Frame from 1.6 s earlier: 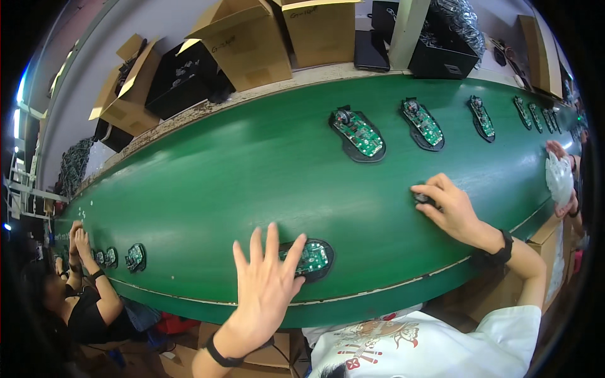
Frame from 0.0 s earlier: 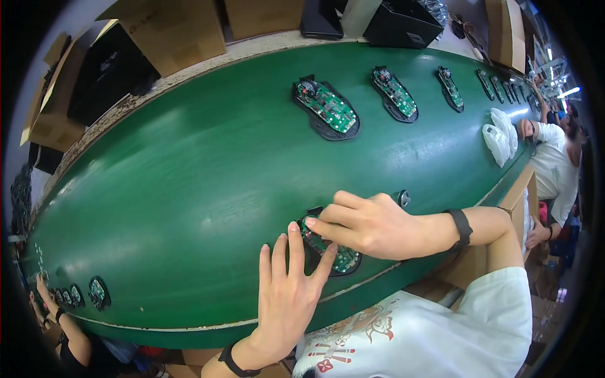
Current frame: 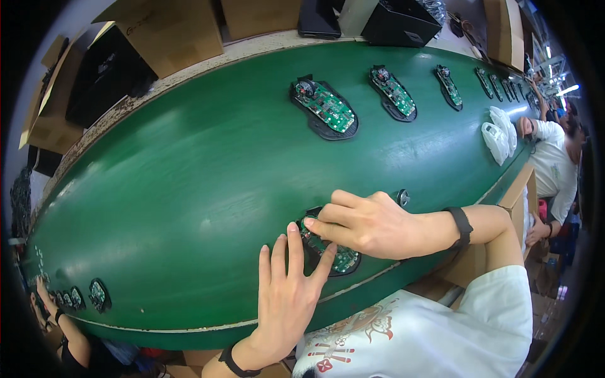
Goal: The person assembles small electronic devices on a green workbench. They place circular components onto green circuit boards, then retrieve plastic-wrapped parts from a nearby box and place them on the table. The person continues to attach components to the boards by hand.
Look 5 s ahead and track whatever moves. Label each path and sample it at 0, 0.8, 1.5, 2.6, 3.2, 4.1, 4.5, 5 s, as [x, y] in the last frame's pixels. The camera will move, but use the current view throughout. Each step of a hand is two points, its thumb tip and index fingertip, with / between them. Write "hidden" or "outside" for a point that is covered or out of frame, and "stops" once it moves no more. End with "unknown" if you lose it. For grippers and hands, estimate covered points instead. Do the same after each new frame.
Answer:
mouse base with green circuit board: [333, 248] [324, 236] [319, 241] [321, 239] [302, 232] [232, 151] stops
mouse base with green circuit board: [99, 295] [99, 295] [99, 295] [99, 295] [99, 295] [93, 288] [150, 259] [240, 253]
round scroll wheel: [309, 230] [311, 228] [301, 237] [298, 229] [278, 219] [216, 132] stops
round scroll wheel: [403, 198] [403, 198] [403, 198] [401, 185] [395, 204] [332, 215] [298, 236] [284, 238]
left hand: [310, 272]/[330, 245] [312, 271]/[326, 242] [300, 285]/[323, 253] [303, 270]/[325, 239] [285, 240]/[294, 223] [133, 264]/[109, 264] [222, 283]/[194, 254] [266, 287]/[259, 252]
right hand: [341, 236]/[317, 218] [340, 242]/[319, 219] [346, 263]/[344, 252] [407, 199]/[394, 178] [400, 212]/[392, 196] [340, 224]/[327, 207] [306, 244]/[294, 222] [296, 248]/[282, 227]

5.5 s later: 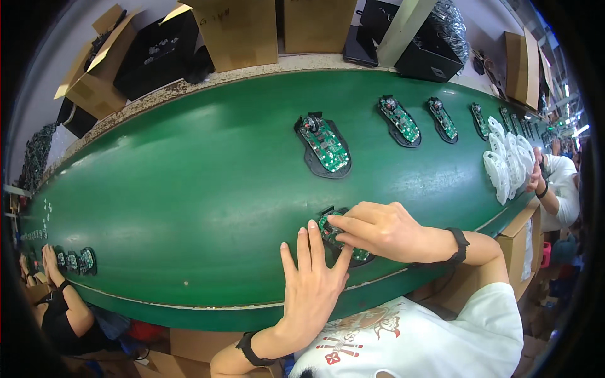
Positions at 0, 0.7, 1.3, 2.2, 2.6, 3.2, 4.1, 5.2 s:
mouse base with green circuit board: [344, 236] [339, 228] [347, 231] [330, 241] [330, 239] [332, 242] [285, 217] [232, 166]
round scroll wheel: [333, 227] hidden hidden [311, 247] [312, 246] [309, 249] hidden hidden
left hand: [338, 274]/[347, 239] [331, 256]/[344, 233] [334, 262]/[348, 232] [305, 273]/[335, 249] [303, 271]/[337, 248] [299, 273]/[337, 252] [278, 235]/[282, 214] [215, 260]/[213, 234]
right hand: [344, 240]/[333, 219] [353, 240]/[331, 215] [360, 231]/[339, 205] [353, 257]/[353, 249] [353, 255]/[354, 250] [362, 257]/[360, 247] [398, 226]/[389, 210] [385, 251]/[383, 243]

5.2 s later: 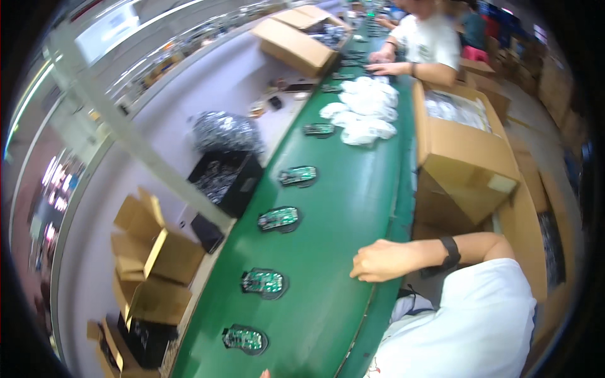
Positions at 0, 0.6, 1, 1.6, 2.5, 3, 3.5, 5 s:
left hand: outside/[265, 373] outside/[299, 370] [316, 347]/[307, 336] [343, 319]/[333, 306] [353, 316]/[342, 304] [352, 318]/[344, 305] outside outside
right hand: [363, 277]/[357, 275] [468, 284]/[471, 283] [460, 297]/[461, 297] [541, 239]/[545, 235] [527, 257]/[530, 255] [523, 272]/[528, 263] [533, 236]/[535, 230] [540, 230]/[535, 235]

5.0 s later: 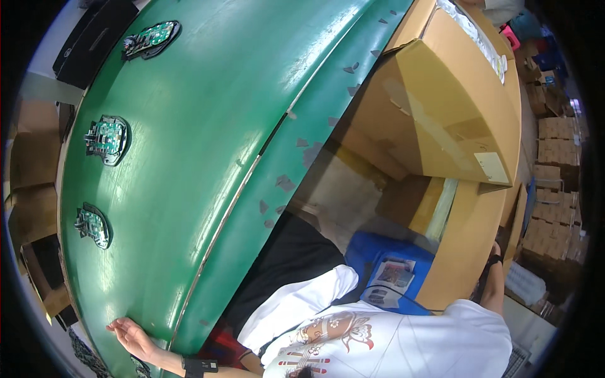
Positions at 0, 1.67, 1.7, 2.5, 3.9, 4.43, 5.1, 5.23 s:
black plastic part in clear bag: hidden [534, 241] [539, 242] [129, 330] [112, 312] [105, 308] [114, 305] [113, 306]
left hand: [116, 331]/[108, 325] [112, 332]/[107, 328] [114, 331]/[108, 326] [133, 359]/[121, 344] [126, 325]/[100, 295] [120, 317]/[98, 307] [125, 320]/[109, 319] [129, 322]/[120, 324]
right hand: [489, 235]/[482, 234] [536, 242]/[544, 227] [538, 243]/[548, 226] [141, 338]/[122, 330] [113, 316]/[100, 304] [116, 333]/[84, 300] [103, 298]/[107, 289] [99, 295]/[99, 288]

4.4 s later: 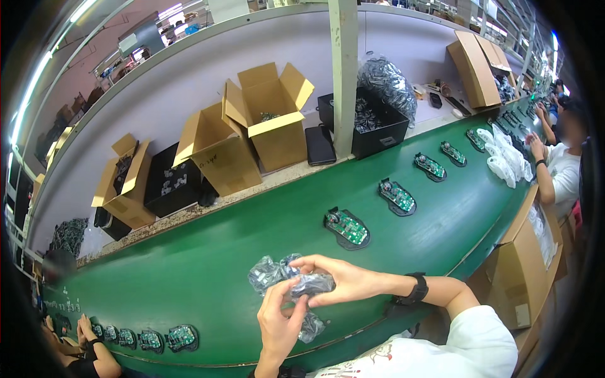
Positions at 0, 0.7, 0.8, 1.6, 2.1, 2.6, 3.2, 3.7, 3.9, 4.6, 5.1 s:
black plastic part in clear bag: [311, 284] [320, 288] [319, 288] [336, 281] [348, 287] [360, 282] [365, 267] [357, 250] stops
black plastic part in clear bag: [310, 327] [310, 327] [310, 327] [310, 327] [310, 327] [310, 327] [318, 315] [323, 307] [323, 291] [306, 300] [331, 301]
left hand: [301, 299]/[294, 279] [308, 304]/[312, 293] [306, 307]/[311, 303] [331, 295]/[318, 290] [328, 286]/[319, 278] [336, 277]/[337, 268] [353, 275]/[354, 254] [327, 320]/[328, 294] [330, 307]/[316, 277] [299, 290]/[303, 274] [307, 287]/[318, 275]
right hand: [308, 305]/[289, 265] [315, 277]/[310, 275] [317, 273]/[312, 269] [351, 258]/[339, 246] [369, 280]/[346, 257] [364, 270]/[351, 256] [370, 264]/[352, 255] [384, 262]/[379, 260] [340, 309]/[335, 281] [359, 322]/[352, 315] [350, 280]/[342, 270]

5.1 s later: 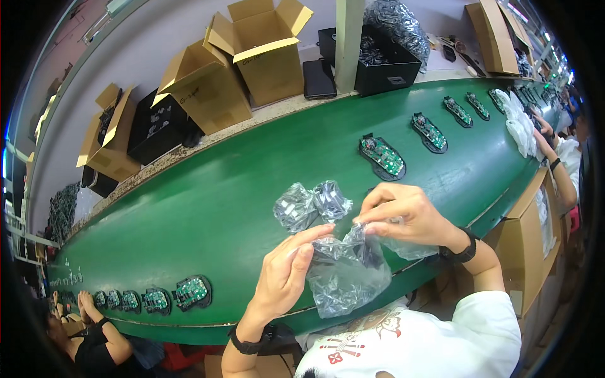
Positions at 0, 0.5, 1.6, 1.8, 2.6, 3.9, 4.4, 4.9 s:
black plastic part in clear bag: [342, 265] [332, 247] [356, 226] stops
black plastic part in clear bag: [330, 200] [330, 200] [366, 178] [329, 231] [299, 257] [317, 237] [332, 241] [306, 228]
black plastic part in clear bag: [296, 207] [296, 207] [296, 207] [296, 207] [296, 207] [296, 207] [296, 207] [321, 194]
left hand: [313, 245]/[326, 228] [316, 244]/[324, 217] [310, 259]/[281, 207] [349, 260]/[309, 198] [316, 270]/[290, 208] [284, 251]/[275, 248] [316, 252]/[310, 243] [274, 256]/[275, 236]
right hand: [365, 236]/[357, 223] [383, 214]/[378, 207] [361, 172]/[358, 152] [342, 224]/[333, 195] [330, 250]/[323, 235] [356, 221]/[352, 214] [342, 253]/[340, 218] [338, 193]/[315, 179]

